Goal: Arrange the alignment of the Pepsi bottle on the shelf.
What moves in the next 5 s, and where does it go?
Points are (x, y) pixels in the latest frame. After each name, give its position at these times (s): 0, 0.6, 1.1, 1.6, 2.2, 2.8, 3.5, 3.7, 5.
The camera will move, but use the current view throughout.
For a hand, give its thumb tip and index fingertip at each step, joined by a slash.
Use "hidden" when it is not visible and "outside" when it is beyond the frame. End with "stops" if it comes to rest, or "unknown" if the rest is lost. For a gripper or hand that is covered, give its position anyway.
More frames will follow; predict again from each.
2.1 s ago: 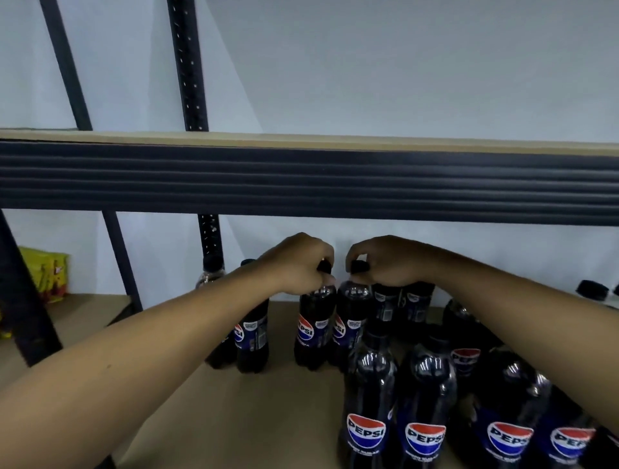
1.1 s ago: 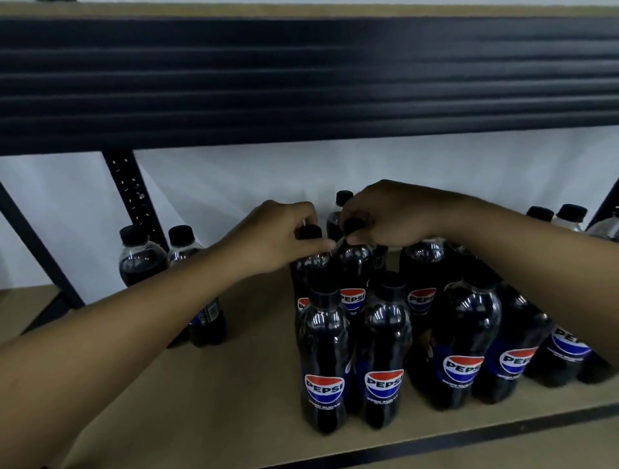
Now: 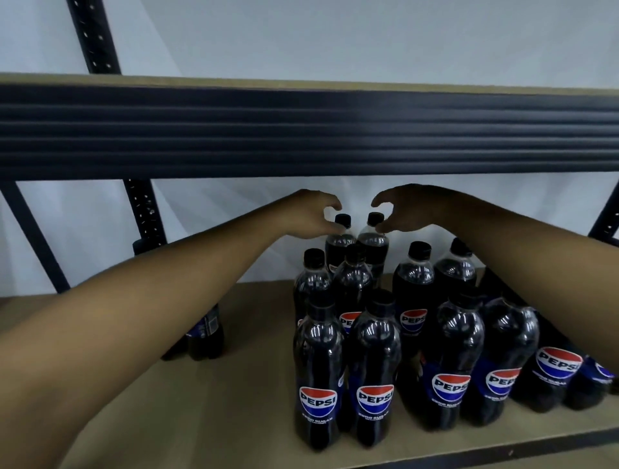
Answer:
Pepsi bottle: (339, 250) (317, 251) (253, 306) (216, 355) (149, 415) (159, 377) (132, 394) (135, 388) (117, 397)
Pepsi bottle: (372, 247) (349, 243) (268, 293) (252, 352) outside (157, 411) (166, 396) (176, 390) (184, 385)
left hand: (347, 227)/(343, 206) (329, 240)/(313, 233) (274, 259)/(246, 256) (238, 290)/(189, 290) (177, 321)/(147, 326) (174, 443)/(171, 377) (150, 468)/(133, 406) (150, 467)/(131, 405) outside/(101, 425)
right hand: (376, 230)/(373, 205) (342, 232)/(341, 225) (284, 248)/(281, 241) (253, 274)/(245, 268) (212, 311)/(190, 302) (201, 411)/(218, 361) (190, 460)/(211, 398) (194, 462)/(218, 397) outside/(207, 406)

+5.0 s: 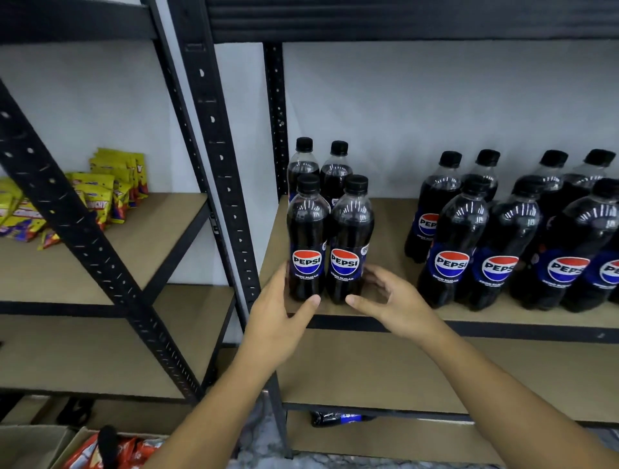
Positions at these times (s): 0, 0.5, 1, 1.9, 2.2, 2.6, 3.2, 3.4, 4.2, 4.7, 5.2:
Pepsi bottle: (349, 242) (343, 261) stops
Pepsi bottle: (302, 172) (302, 172) (302, 172) (308, 190) (307, 191) (308, 189) hidden hidden (306, 175) stops
Pepsi bottle: (336, 176) (336, 176) (336, 176) (344, 184) (342, 186) (343, 184) hidden hidden (347, 222) stops
Pepsi bottle: (455, 244) (455, 244) (455, 244) (455, 244) (455, 244) (455, 244) (455, 244) (455, 244) (432, 251) (421, 252) (417, 256)
Pepsi bottle: (505, 247) (505, 247) (505, 247) (505, 247) (505, 247) (505, 247) (505, 247) (505, 247) (484, 252) (473, 254) (468, 253)
left hand: (315, 296)/(300, 257) (327, 209)/(318, 171) (317, 139)/(310, 117) (298, 147)/(308, 156) (303, 149)/(314, 149) (313, 153)/(316, 147) (409, 161)/(413, 147) (469, 170)/(466, 154) (478, 193)/(461, 189) (476, 196)/(458, 189) (480, 160)/(465, 141)
right hand: (347, 300)/(356, 263) (392, 218)/(377, 190) (348, 143)/(343, 123) (343, 153)/(341, 150) (342, 156)/(341, 152) (347, 157)/(339, 147) (465, 150)/(440, 142) (521, 165)/(492, 148) (497, 188)/(487, 187) (490, 192)/(472, 184) (491, 157)/(482, 132)

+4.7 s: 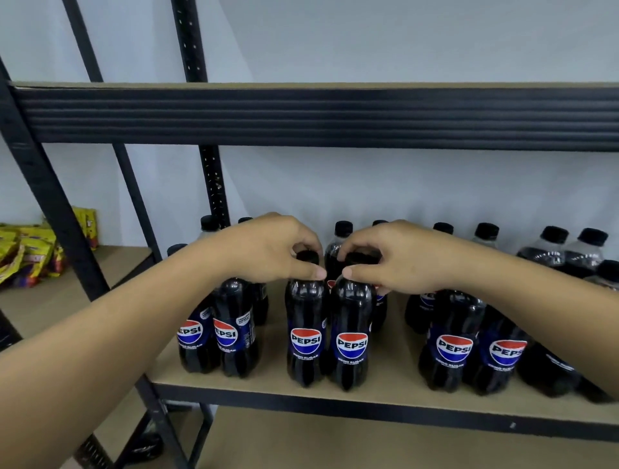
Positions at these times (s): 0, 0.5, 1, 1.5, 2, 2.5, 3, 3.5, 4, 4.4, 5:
Pepsi bottle: (338, 263) (338, 263) (327, 261) (313, 256) (322, 244) stops
Pepsi bottle: (377, 300) (377, 300) (362, 261) (348, 263) (351, 284) stops
Pepsi bottle: (452, 337) (452, 337) (452, 337) (452, 337) (452, 337) (453, 330) (440, 331) (433, 335) stops
Pepsi bottle: (501, 346) (501, 346) (501, 346) (501, 346) (501, 346) (506, 334) (494, 333) (482, 337) stops
Pepsi bottle: (426, 300) (426, 300) (426, 300) (426, 300) (426, 300) (426, 300) (426, 300) (426, 300) (426, 300) (426, 265) (420, 262)
Pepsi bottle: (484, 244) (484, 244) (484, 244) (484, 244) (484, 244) (484, 244) (484, 244) (484, 244) (479, 267) (464, 265) (457, 265)
left hand: (329, 273)/(325, 263) (357, 234)/(355, 214) (340, 237)/(328, 234) (329, 238)/(323, 229) (405, 231)/(413, 218) (503, 283)/(488, 261) (483, 285)/(466, 273) (477, 284)/(463, 273) (467, 238)/(456, 218) (448, 237)/(433, 234) (443, 237)/(433, 226)
right hand: (340, 270)/(334, 260) (371, 231)/(373, 205) (353, 228)/(358, 230) (337, 227)/(339, 224) (447, 235)/(432, 216) (518, 279)/(500, 248) (504, 279)/(497, 270) (506, 284)/(486, 266) (480, 237)/(481, 229) (463, 234)/(468, 235) (462, 229)/(456, 220)

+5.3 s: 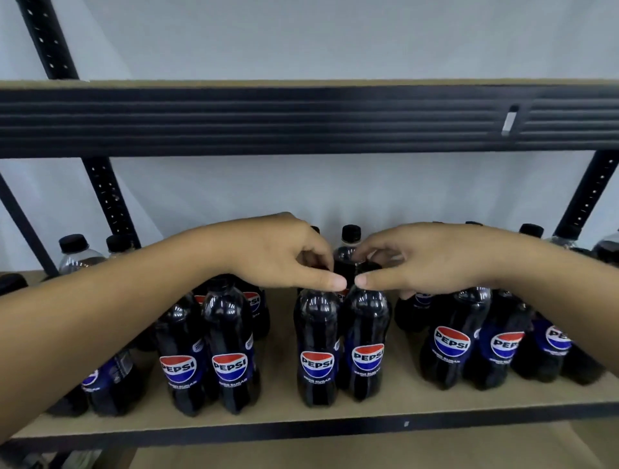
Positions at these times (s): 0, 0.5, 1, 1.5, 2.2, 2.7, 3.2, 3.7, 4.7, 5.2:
Pepsi bottle: (317, 343) (309, 344) (306, 359) stops
Pepsi bottle: (453, 334) (453, 334) (453, 334) (455, 326) (437, 330) (439, 333) (439, 333) (439, 333) (434, 332) (438, 344)
Pepsi bottle: (501, 338) (501, 338) (501, 338) (504, 326) (488, 326) (489, 328) (489, 328) (489, 328) (483, 330) (481, 336)
Pepsi bottle: (416, 305) (416, 305) (416, 305) (416, 305) (416, 305) (435, 265) (420, 268) (413, 266) (429, 247) (429, 247)
Pepsi bottle: (471, 248) (471, 248) (471, 248) (471, 248) (471, 248) (469, 261) (444, 267) (434, 268) (413, 294) (413, 294)
left hand: (344, 284)/(337, 279) (327, 295)/(327, 282) (397, 273)/(396, 249) (501, 278)/(483, 252) (489, 287)/(471, 271) (477, 242)/(469, 234) (455, 242)/(441, 236) (441, 241)/(425, 236) (484, 291)/(468, 264) (573, 269)/(556, 237)
right hand: (352, 280)/(347, 261) (347, 282)/(345, 273) (421, 281)/(404, 251) (524, 281)/(501, 231) (509, 271)/(498, 266) (509, 237)/(497, 233) (467, 229)/(463, 231) (456, 231)/(450, 230) (507, 274)/(486, 264) (610, 267)/(568, 231)

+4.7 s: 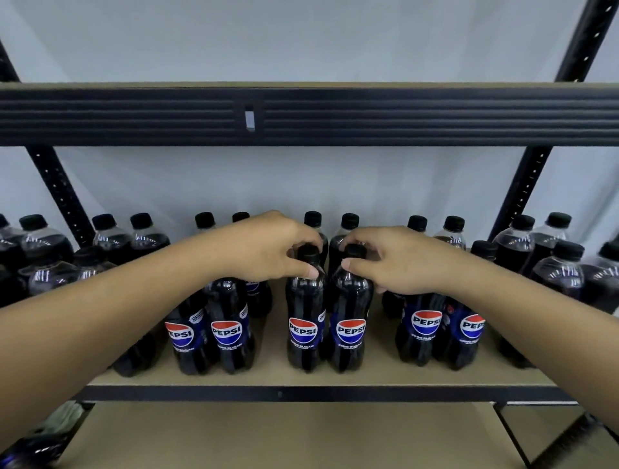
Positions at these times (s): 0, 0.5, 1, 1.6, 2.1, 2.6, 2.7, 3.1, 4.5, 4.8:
Pepsi bottle: (350, 311) (358, 324) stops
Pepsi bottle: (423, 317) (423, 317) (424, 306) (418, 304) (422, 310) (435, 311) stops
Pepsi bottle: (465, 321) (465, 321) (466, 309) (459, 307) (460, 308) (469, 310) stops
Pepsi bottle: (401, 280) (401, 280) (401, 280) (401, 280) (401, 280) (401, 280) (422, 251) (408, 249) (411, 240) (411, 240)
Pepsi bottle: (450, 240) (450, 240) (450, 240) (450, 240) (450, 240) (450, 240) (452, 247) (442, 250) (440, 239) (440, 239)
Pepsi bottle: (595, 290) (595, 290) (595, 290) (595, 290) (595, 290) (595, 290) (595, 290) (595, 290) (600, 308) (594, 309)
left hand: (320, 273)/(323, 248) (377, 254)/(386, 225) (447, 262)/(448, 235) (455, 256)/(450, 249) (452, 259)/(446, 252) (447, 232)/(437, 205) (445, 238)/(431, 216) (425, 233)/(412, 225) (592, 263)/(580, 249) (579, 261)/(572, 256)
right hand: (343, 258)/(338, 249) (400, 252)/(390, 219) (493, 267)/(479, 237) (479, 253)/(470, 241) (472, 257)/(463, 249) (465, 222)/(455, 204) (452, 227)/(447, 220) (440, 223)/(441, 230) outside/(605, 239) outside/(600, 242)

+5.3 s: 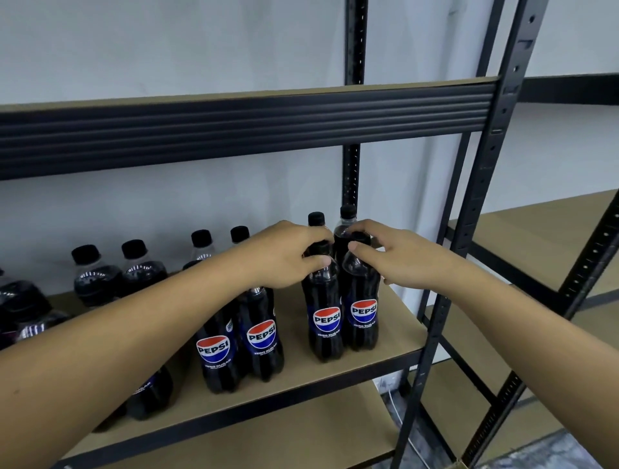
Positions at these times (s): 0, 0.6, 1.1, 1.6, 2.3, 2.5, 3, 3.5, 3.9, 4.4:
Pepsi bottle: (147, 387) (147, 387) (147, 387) (147, 387) (147, 387) (147, 387) (147, 387) (147, 387) (147, 387) (127, 348)
Pepsi bottle: (216, 343) (216, 343) (216, 343) (216, 343) (216, 343) (216, 343) (216, 343) (211, 326) stops
Pepsi bottle: (260, 327) (260, 327) (260, 327) (260, 327) (260, 327) (260, 327) (260, 327) (258, 313) stops
Pepsi bottle: (316, 237) (315, 244) (311, 250) stops
left hand: (330, 256)/(335, 243) (326, 228)/(320, 212) (316, 228)/(303, 225) (326, 251)/(321, 210) (335, 353)/(312, 317) (338, 354)/(311, 316) (230, 391)/(193, 363) (233, 384)/(203, 347) (126, 431)/(103, 403) (95, 430)/(71, 381)
right hand: (352, 240)/(344, 230) (332, 215)/(335, 204) (336, 211)/(329, 216) (373, 229)/(365, 216) (362, 339)/(368, 306) (365, 340)/(372, 304) (286, 381)/(296, 340) (264, 370)/(278, 333) (202, 415)/(205, 380) (130, 411)/(163, 361)

